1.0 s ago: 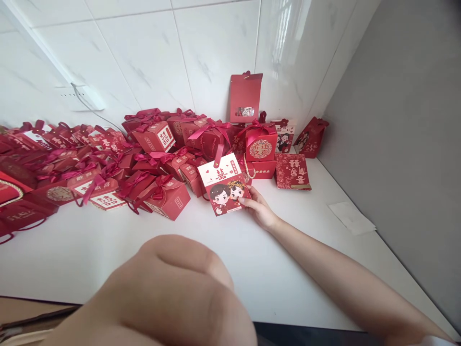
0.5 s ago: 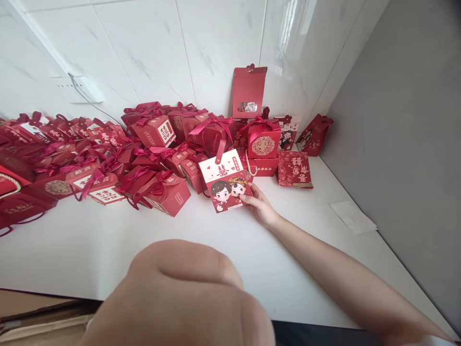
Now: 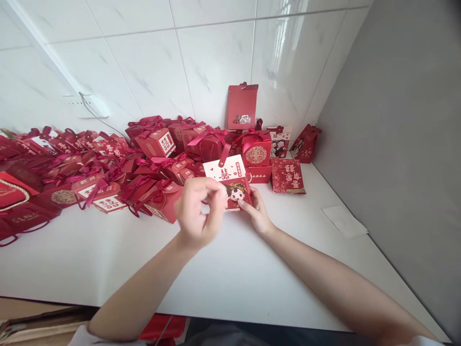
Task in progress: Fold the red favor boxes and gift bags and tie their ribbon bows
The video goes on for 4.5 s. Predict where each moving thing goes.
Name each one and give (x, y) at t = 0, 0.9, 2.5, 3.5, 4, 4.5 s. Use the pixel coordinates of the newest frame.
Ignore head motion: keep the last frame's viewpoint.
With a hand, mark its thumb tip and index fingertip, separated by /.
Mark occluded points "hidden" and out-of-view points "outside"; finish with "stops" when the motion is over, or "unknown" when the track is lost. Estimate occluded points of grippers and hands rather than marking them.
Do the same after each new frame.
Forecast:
red and white favor box with cartoon couple in traditional dress: (230, 183) (228, 189) (228, 191) (216, 191) (222, 204) (213, 210)
left hand: (215, 196)/(211, 196) (227, 209)/(222, 181) (211, 198)/(213, 221) (198, 185)/(212, 184) unknown
right hand: (240, 200)/(244, 188) (240, 209)/(238, 190) (240, 209)/(245, 191) (235, 220)/(233, 203) (230, 229)/(245, 193) (233, 219)/(221, 213)

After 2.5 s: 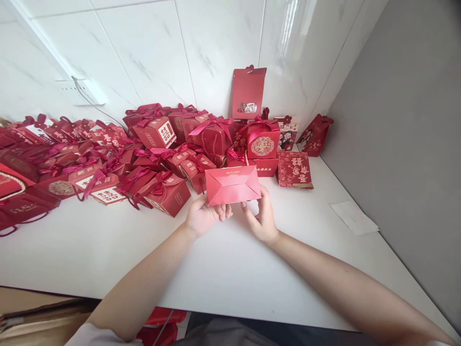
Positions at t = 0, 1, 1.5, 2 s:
red and white favor box with cartoon couple in traditional dress: (232, 185) (219, 184) (225, 198) (215, 204)
left hand: (213, 192)/(215, 216) (199, 177)/(213, 176) unknown
right hand: (244, 203)/(250, 184) (238, 215)/(237, 197) (233, 224)/(251, 186) (236, 214)/(223, 207)

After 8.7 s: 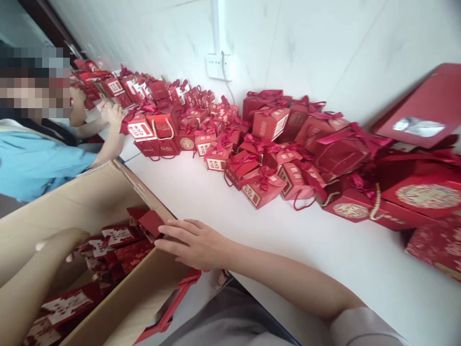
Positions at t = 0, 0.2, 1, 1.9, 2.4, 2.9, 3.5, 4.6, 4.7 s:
red and white favor box with cartoon bride in white gown and groom: hidden hidden outside outside outside (345, 241) (352, 226) (389, 255) (394, 253)
red floral gift bag with gold lettering: (438, 248) (438, 248) (438, 248) (438, 248) (453, 240) outside outside outside outside
right hand: (176, 255)/(159, 244) (205, 244)/(194, 232) outside outside outside outside outside (455, 233)/(439, 250) outside/(447, 241)

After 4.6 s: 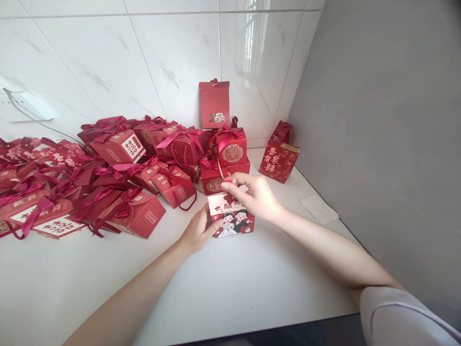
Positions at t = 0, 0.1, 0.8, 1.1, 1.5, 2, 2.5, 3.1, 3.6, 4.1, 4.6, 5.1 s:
red and white favor box with cartoon bride in white gown and groom: (232, 215) (233, 212) (213, 201) (214, 199) (214, 199) (234, 227) (237, 218) (222, 204) (221, 204) (219, 200) (228, 188) (225, 190)
left hand: (224, 220)/(222, 204) (229, 228)/(227, 207) (192, 198)/(203, 197) (193, 199)/(204, 197) (194, 199)/(205, 197) (228, 257)/(228, 204) (234, 248)/(224, 201) (209, 218)/(215, 195) (202, 222)/(213, 197) (212, 234)/(201, 195) (217, 226)/(201, 196) (200, 215)/(215, 196)
right hand: (223, 184)/(233, 196) (231, 175)/(233, 188) (221, 202)/(217, 194) (222, 199)/(218, 192) (222, 199)/(219, 192) (233, 188)/(230, 199) (229, 195)/(226, 201) (233, 211)/(221, 191) (232, 212)/(221, 192) (236, 207)/(224, 197) (234, 199)/(224, 201) (235, 199)/(225, 200)

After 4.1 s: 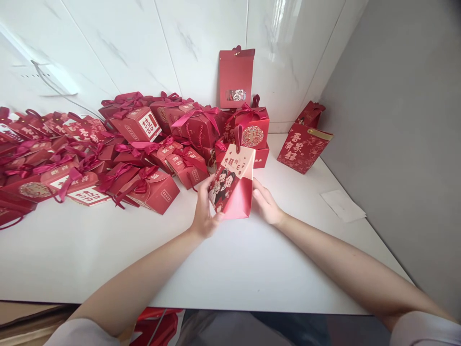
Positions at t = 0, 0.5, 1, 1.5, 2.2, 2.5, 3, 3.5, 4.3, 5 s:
red and white favor box with cartoon bride in white gown and groom: (233, 184) (242, 172) (239, 174) (239, 171) (245, 180) (243, 182) (235, 201) (204, 184) (230, 186) (208, 190)
left hand: (224, 217)/(214, 176) (228, 210)/(215, 177) (212, 197)/(228, 179) (220, 199)/(221, 175) (234, 208)/(233, 183) (234, 212)/(231, 181) (235, 225)/(233, 184) (191, 180)/(210, 188) (217, 191)/(217, 182) (232, 212)/(235, 193)
right hand: (250, 193)/(237, 181) (248, 184)/(236, 185) (248, 184)/(238, 184) (260, 173)/(238, 175) (244, 185)/(235, 187) (244, 182)/(234, 185) (246, 193)/(236, 186) (245, 188)/(233, 193) (247, 186)/(240, 184) (239, 213)/(236, 194)

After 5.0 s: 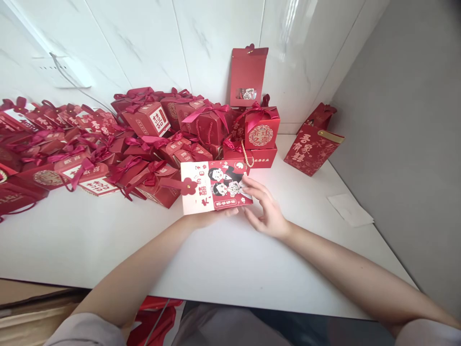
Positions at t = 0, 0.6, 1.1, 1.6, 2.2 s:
red and white favor box with cartoon bride in white gown and groom: (215, 185) (228, 173) (228, 169) (250, 169) (242, 165)
left hand: (239, 208)/(242, 190) (224, 184)/(231, 181) (222, 185)/(231, 182) (237, 208)/(233, 177) (229, 197)/(228, 180)
right hand: (245, 210)/(244, 191) (237, 226)/(219, 224) (237, 222)/(241, 194) (258, 191)/(248, 181) (259, 189)/(249, 174)

